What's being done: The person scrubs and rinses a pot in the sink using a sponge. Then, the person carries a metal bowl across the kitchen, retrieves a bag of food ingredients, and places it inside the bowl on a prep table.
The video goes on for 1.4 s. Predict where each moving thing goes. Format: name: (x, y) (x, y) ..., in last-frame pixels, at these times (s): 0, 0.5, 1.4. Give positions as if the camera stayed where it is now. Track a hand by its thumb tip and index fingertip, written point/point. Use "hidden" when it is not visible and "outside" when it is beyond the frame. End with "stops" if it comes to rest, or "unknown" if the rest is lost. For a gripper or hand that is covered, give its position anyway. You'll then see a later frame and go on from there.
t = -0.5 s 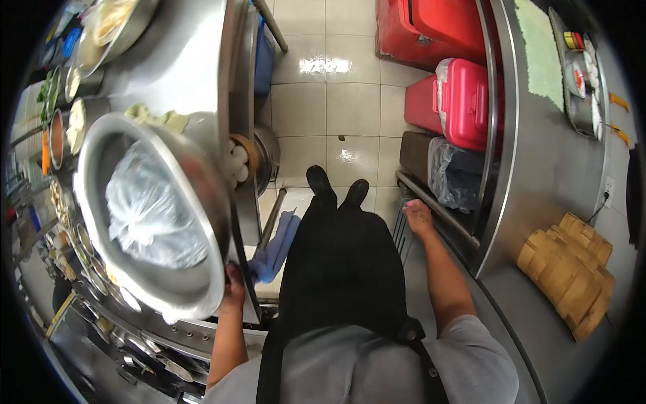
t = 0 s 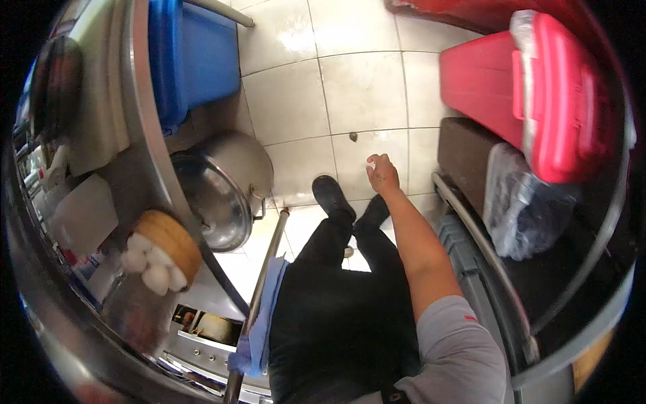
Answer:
small dark food scrap: (353, 136) (334, 173) hidden
left hand: (201, 377)/(163, 369) (191, 346)/(159, 334) unknown
right hand: (370, 170)/(372, 161) (348, 145)/(352, 136) unknown

